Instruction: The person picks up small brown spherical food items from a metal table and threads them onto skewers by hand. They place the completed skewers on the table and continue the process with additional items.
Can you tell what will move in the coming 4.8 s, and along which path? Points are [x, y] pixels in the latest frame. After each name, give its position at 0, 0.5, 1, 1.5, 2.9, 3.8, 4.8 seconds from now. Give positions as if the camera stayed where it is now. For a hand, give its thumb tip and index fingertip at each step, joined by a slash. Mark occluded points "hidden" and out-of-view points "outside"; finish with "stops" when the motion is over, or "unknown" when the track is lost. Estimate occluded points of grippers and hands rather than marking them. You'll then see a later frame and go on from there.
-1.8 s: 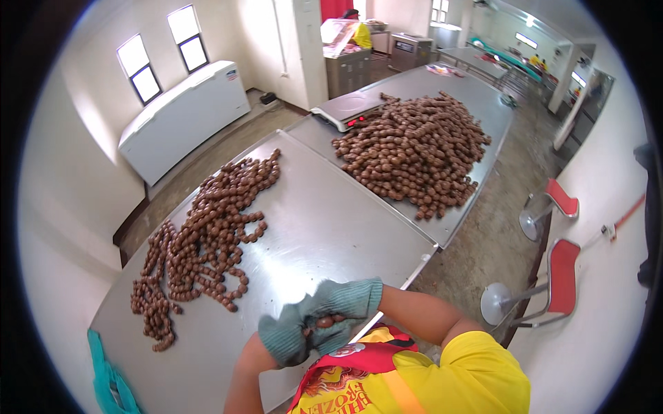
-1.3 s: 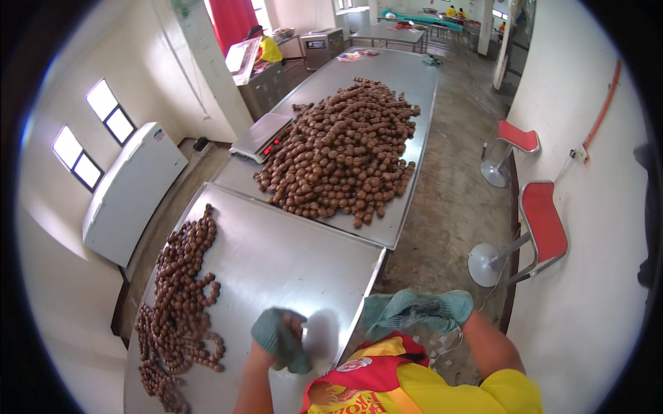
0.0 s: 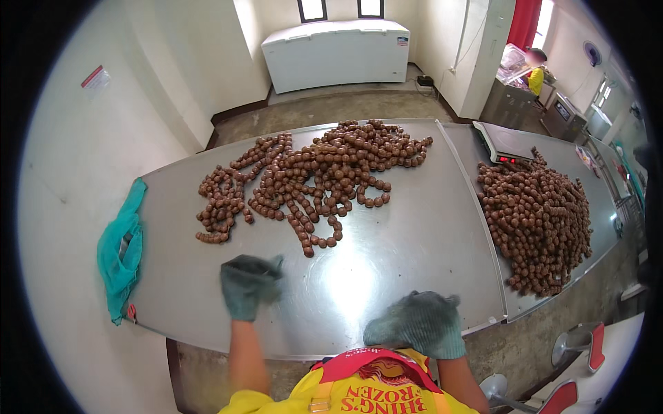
string of brown sausage balls: [212, 237] [209, 239] [218, 242] [299, 273] hidden [383, 292] [409, 323]
ribbed green cloth: [250, 284] [220, 250] [222, 266] [243, 280] [325, 274] [346, 301] [362, 290]
ribbed green cloth: [418, 324] [380, 326] [397, 323] [380, 287] [388, 306] [410, 313] [423, 301]
left hand: [263, 267]/[266, 265] [224, 235]/[224, 239] [213, 234]/[225, 235] [258, 306]/[262, 291] [342, 294]/[351, 293] [378, 313]/[389, 285] [398, 311]/[395, 282]
right hand: [393, 328]/[406, 310] [360, 330]/[369, 329] [388, 307]/[382, 308] [366, 261]/[343, 264] [356, 305]/[363, 304] [388, 285]/[381, 278] [399, 272]/[386, 278]

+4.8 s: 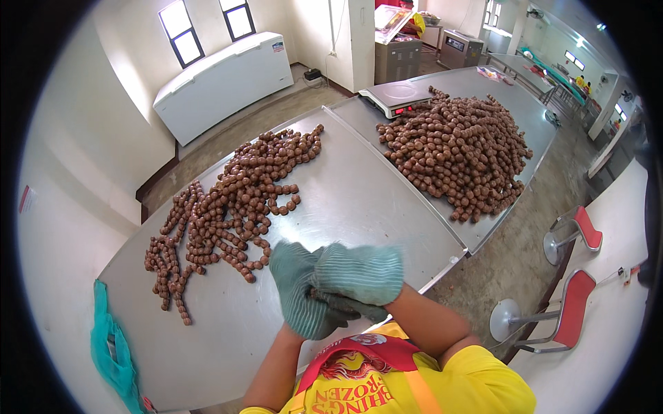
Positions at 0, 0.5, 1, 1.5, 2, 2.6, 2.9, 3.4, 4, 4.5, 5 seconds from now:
string of brown sausage balls: [359, 302] [377, 309] [367, 215] hidden hidden hidden hidden hidden hidden hidden hidden
ribbed green cloth: [298, 290] [319, 315] [368, 254] [413, 109] [278, 263] [240, 312] [257, 300] [278, 295] [274, 256] [262, 186] [229, 297]
ribbed green cloth: [357, 277] [400, 300] [471, 306] [466, 309] [423, 295] [347, 303] [362, 302] [370, 304] [372, 308] [378, 307] [379, 307]
left hand: [339, 296]/[328, 270] [324, 328]/[335, 316] [371, 231]/[367, 217] [378, 96]/[400, 85] [298, 253]/[282, 236] [269, 308]/[247, 291] [274, 294]/[265, 279] [306, 292]/[298, 283] [271, 228]/[284, 231] [282, 159]/[291, 159] [227, 266]/[229, 271]
right hand: [318, 261]/[314, 270] [377, 304]/[373, 313] [454, 305]/[455, 291] [468, 284]/[442, 291] [410, 270]/[392, 296] [323, 288]/[308, 295] [340, 287]/[328, 301] [346, 288]/[344, 306] [347, 294]/[350, 306] [367, 291]/[346, 296] [366, 293]/[356, 298]

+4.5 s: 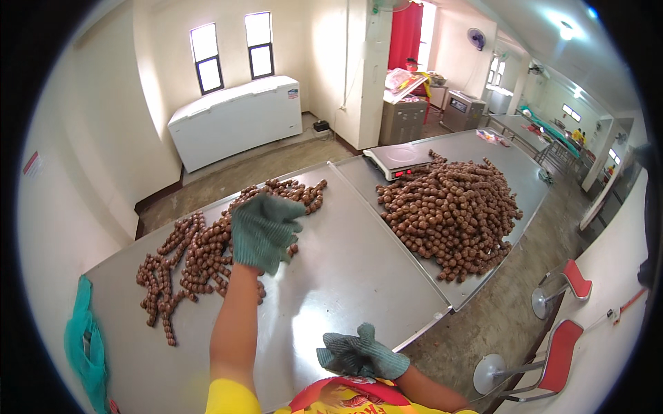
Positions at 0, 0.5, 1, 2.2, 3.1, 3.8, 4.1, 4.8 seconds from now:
string of brown sausage balls: [231, 299] [231, 299] [227, 292] [345, 341] [305, 318] [321, 315] [349, 308] [393, 362]
ribbed green cloth: [263, 232] [213, 329] [231, 321] [245, 324] [282, 337] [303, 317] [309, 309] [296, 345]
ribbed green cloth: [360, 354] [361, 354] [362, 351] [331, 335] [349, 324] [353, 319] [372, 313] [344, 337]
left hand: [285, 209]/[292, 211] [215, 300]/[216, 305] [242, 300]/[235, 299] [257, 339]/[270, 332] [316, 325]/[312, 312] [327, 298]/[322, 300] [336, 299]/[341, 293] [311, 349]/[318, 330]
right hand: [351, 338]/[331, 342] [350, 340]/[340, 345] [356, 334]/[338, 339] [307, 340]/[310, 334] [318, 312]/[326, 308] [317, 307]/[329, 301] [333, 306]/[338, 299] [325, 345]/[323, 335]

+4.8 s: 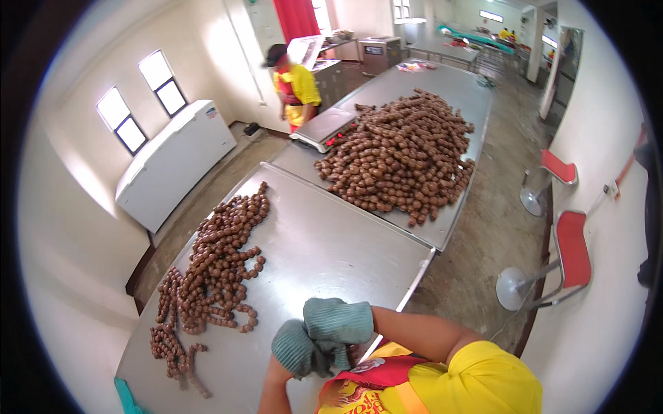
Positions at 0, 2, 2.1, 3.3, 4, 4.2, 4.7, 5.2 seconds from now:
string of brown sausage balls: [256, 268] [256, 268] [256, 268] [274, 225] [275, 259] [294, 270] [347, 280] [367, 270]
ribbed green cloth: [298, 350] [262, 354] [258, 357] [275, 246] [217, 247] [219, 267] [278, 316] [374, 296]
ribbed green cloth: [338, 325] [401, 263] [396, 265] [364, 297] [307, 271] [330, 298] [386, 285] [408, 263]
left hand: [314, 348]/[311, 328] [253, 333]/[264, 332] [250, 337]/[261, 337] [275, 237]/[272, 228] [239, 261]/[247, 239] [241, 284]/[248, 260] [302, 310]/[300, 289] [389, 274]/[377, 267]
right hand: [323, 340]/[318, 331] [381, 292]/[387, 280] [375, 293]/[379, 280] [350, 292]/[349, 282] [285, 278]/[287, 278] [305, 287]/[312, 295] [356, 280]/[355, 286] [381, 272]/[382, 267]

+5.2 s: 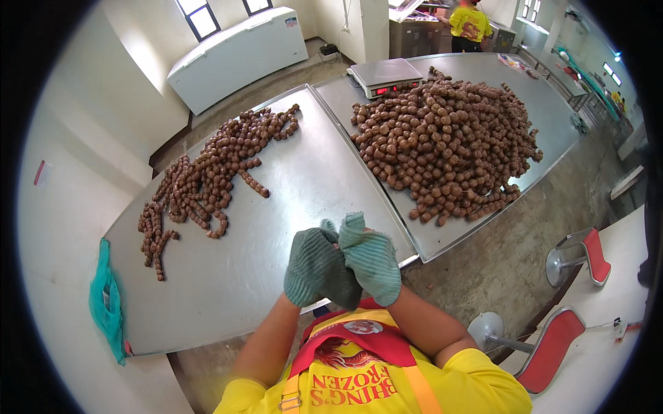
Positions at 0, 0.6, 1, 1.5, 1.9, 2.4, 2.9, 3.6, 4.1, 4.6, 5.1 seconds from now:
string of brown sausage balls: [298, 247] [326, 247] [345, 247] [343, 243] [373, 221] [361, 256] [395, 304] hidden hidden hidden hidden
ribbed green cloth: [317, 269] [312, 269] [320, 258] [317, 287] [297, 298] [332, 262] [335, 289] [410, 58] [242, 210] [202, 282] [193, 228]
ribbed green cloth: [369, 259] [371, 262] [382, 253] [398, 237] [421, 224] [394, 263] [439, 306] [433, 293] [390, 291] [277, 271] [291, 301]
left hand: [345, 257]/[339, 243] [363, 273]/[344, 243] [353, 245]/[348, 245] [352, 280]/[355, 256] [324, 280]/[313, 271] [358, 262]/[366, 244] [344, 310]/[352, 302] [368, 47]/[389, 37] [231, 186]/[261, 183] [195, 261]/[200, 264] [198, 212]/[197, 213]
right hand: [336, 251]/[340, 246] [339, 254]/[345, 247] [351, 239]/[355, 234] [388, 216]/[368, 229] [404, 185]/[385, 208] [360, 250]/[365, 252] [418, 307]/[421, 306] [413, 280]/[412, 270] [370, 277]/[360, 273] [296, 227]/[253, 247] [311, 279]/[284, 287]

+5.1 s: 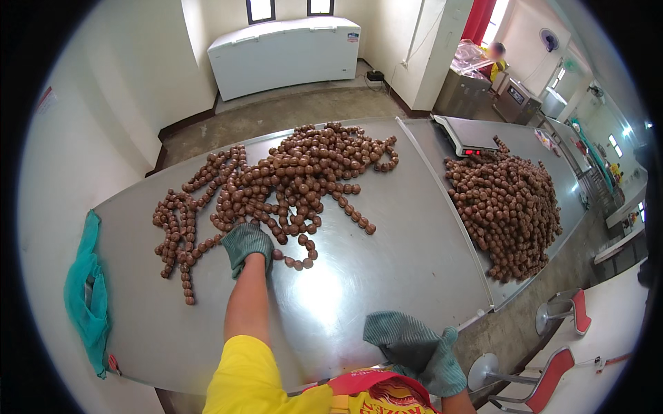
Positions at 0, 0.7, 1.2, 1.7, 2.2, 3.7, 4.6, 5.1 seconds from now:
string of brown sausage balls: [305, 262] [340, 251] [298, 324] [311, 321] [396, 308] hidden hidden hidden
ribbed green cloth: [248, 247] [280, 271] [258, 308] [278, 317] [311, 317] [332, 313] [418, 291] [540, 149]
ribbed green cloth: [416, 350] [324, 294] [338, 336] [353, 344] [429, 338] [401, 324] [503, 369] [499, 337]
left hand: [261, 229]/[254, 229] [337, 250]/[322, 236] [260, 261]/[257, 267] [259, 268]/[299, 288] [341, 316]/[342, 301] [373, 329]/[366, 314] [429, 291]/[431, 284] [534, 141]/[536, 131]
right hand: [445, 329]/[403, 337] [300, 283]/[287, 277] [304, 336]/[305, 332] [329, 348]/[326, 340] [394, 307]/[397, 322] [378, 312]/[363, 301] [505, 351]/[494, 348] [514, 319]/[502, 310]

